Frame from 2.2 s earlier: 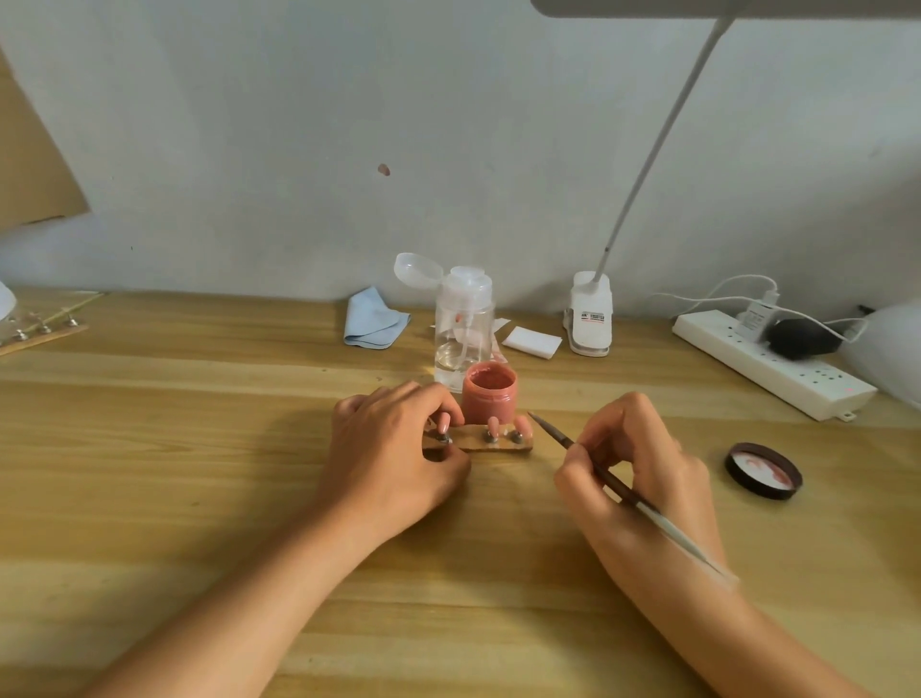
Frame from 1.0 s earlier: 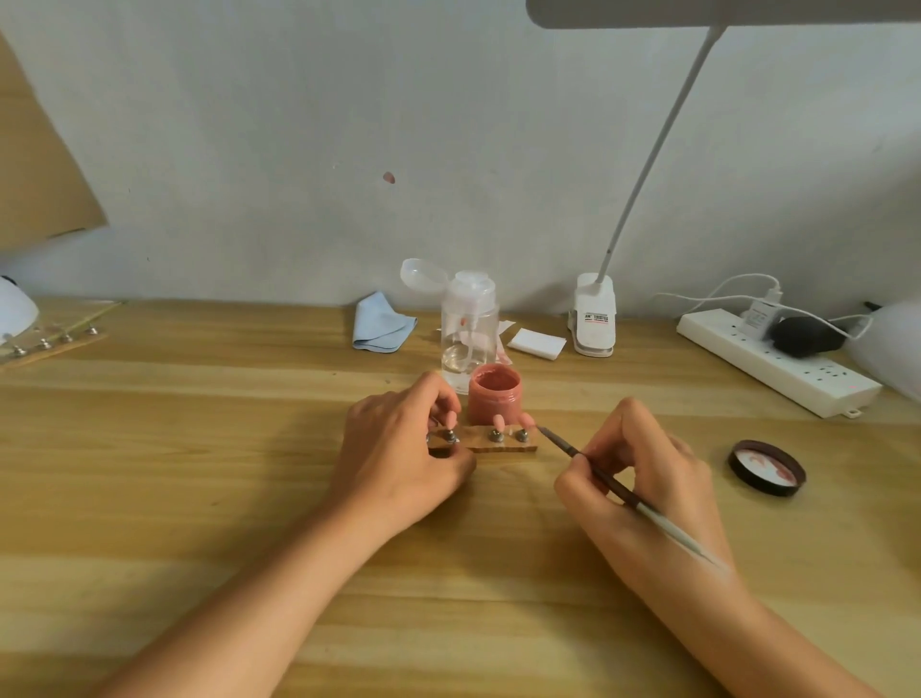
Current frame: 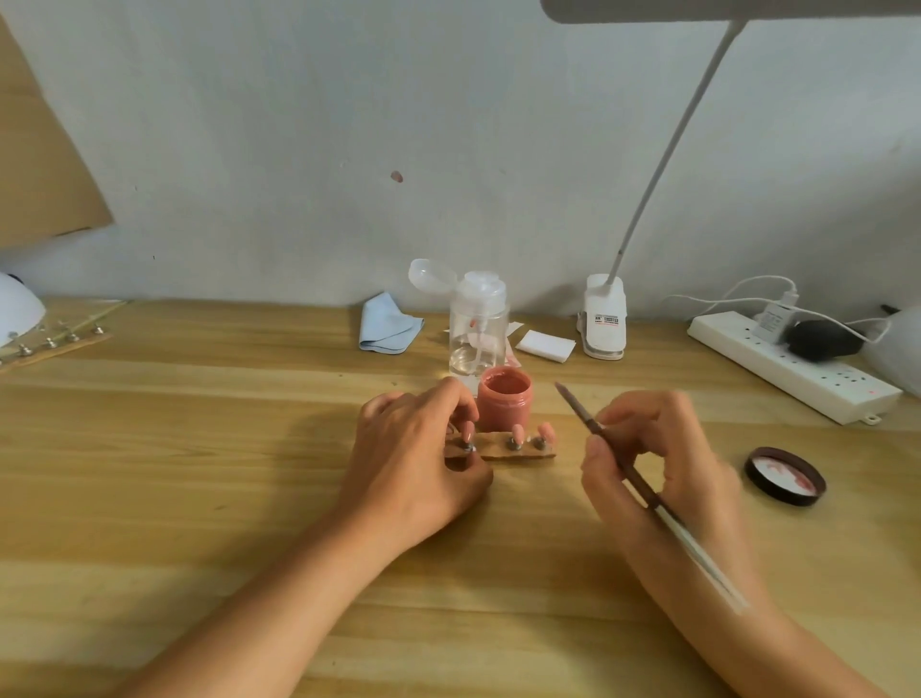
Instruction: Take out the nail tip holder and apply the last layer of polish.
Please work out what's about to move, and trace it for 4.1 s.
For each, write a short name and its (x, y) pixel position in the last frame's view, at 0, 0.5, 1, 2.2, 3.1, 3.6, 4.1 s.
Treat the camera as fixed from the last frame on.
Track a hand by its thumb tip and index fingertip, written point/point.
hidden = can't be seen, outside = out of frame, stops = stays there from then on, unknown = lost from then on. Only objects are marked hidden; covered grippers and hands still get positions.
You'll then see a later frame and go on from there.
thin nail brush: (651, 498) (564, 346) (666, 395) (647, 478) (651, 478) (651, 495) (649, 493)
right hand: (579, 450)/(594, 438) (529, 349)/(539, 358) (610, 368)/(626, 383) (578, 453)/(596, 464) (578, 442)/(591, 453) (573, 470)/(589, 470) (582, 455)/(594, 443)

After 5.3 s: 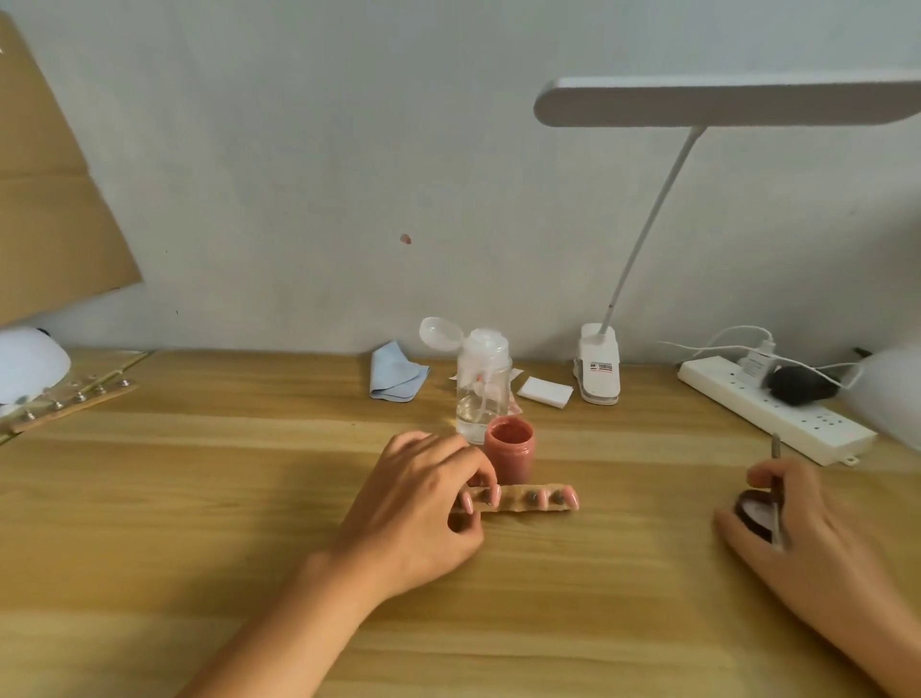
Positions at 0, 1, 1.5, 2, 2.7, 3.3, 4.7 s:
wooden nail tip holder: (515, 498) (527, 514) (556, 520) stops
thin nail brush: (777, 492) (701, 470) (707, 489) (709, 494) (853, 486) (799, 479) (764, 473)
pink gel polish jar: (508, 449) (508, 449) (508, 449) (516, 446) (713, 486) (734, 498) (710, 490)
black jar lid: (758, 514) (679, 499) (690, 518) (689, 515) (823, 491) (775, 477) (731, 467)
left hand: (473, 511)/(495, 497) (492, 531)/(504, 489) (499, 472)/(482, 436) (549, 454)/(517, 436) (757, 511)/(719, 455) (798, 528)/(749, 472) (761, 506)/(704, 448)
right hand: (712, 524)/(750, 487) (638, 503)/(677, 455) (649, 501)/(686, 478) (647, 512)/(692, 469) (769, 507)/(810, 457) (771, 476)/(745, 449) (737, 459)/(711, 439)

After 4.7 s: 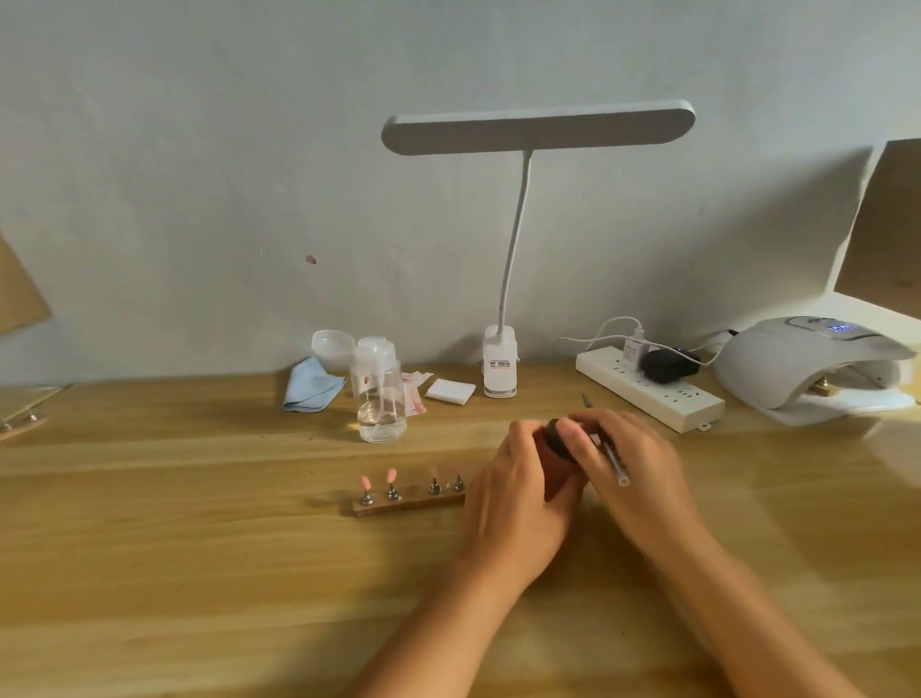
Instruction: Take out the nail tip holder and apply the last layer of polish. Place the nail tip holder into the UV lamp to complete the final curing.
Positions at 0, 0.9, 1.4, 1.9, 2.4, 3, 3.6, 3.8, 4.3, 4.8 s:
wooden nail tip holder: (413, 498) (413, 498) (413, 498) (421, 495) (433, 493) (641, 489) (918, 436) (894, 423) (843, 402) (823, 397)
thin nail brush: (606, 440) (568, 434) (558, 450) stops
pink gel polish jar: (555, 459) (534, 431) (523, 443) stops
black jar lid: (566, 436) (531, 410) (523, 420) stops
left hand: (593, 467)/(551, 423) (546, 429)/(504, 381) (509, 422)/(484, 366) (371, 516)/(367, 470) (385, 515)/(385, 457) (543, 457)/(541, 446) (691, 447)/(694, 472) (688, 429)/(692, 464) (734, 441)/(719, 460) (726, 445)/(718, 462)
right hand: (564, 428)/(561, 416) (553, 462)/(554, 427) (544, 467)/(548, 444) (454, 509)/(469, 460) (482, 511)/(478, 470) (687, 534)/(690, 523) outside (906, 446)/outside (846, 419)/(856, 427) (823, 402)/(838, 411)

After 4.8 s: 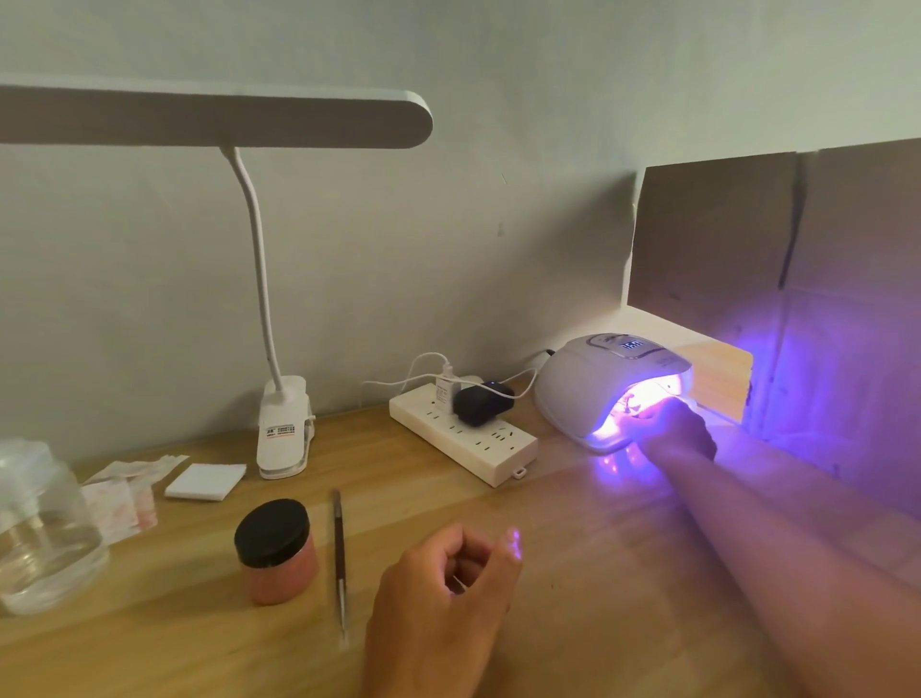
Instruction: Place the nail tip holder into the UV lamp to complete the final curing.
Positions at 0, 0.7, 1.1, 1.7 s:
wooden nail tip holder: hidden (646, 401) (681, 420) (716, 434)
left hand: (515, 528)/(511, 548) (517, 529)/(506, 550) (509, 528)/(502, 570) (517, 528)/(515, 552)
right hand: (627, 421)/(641, 426) (632, 407)/(640, 402) (690, 433)/(713, 450) (715, 462)/(747, 489)

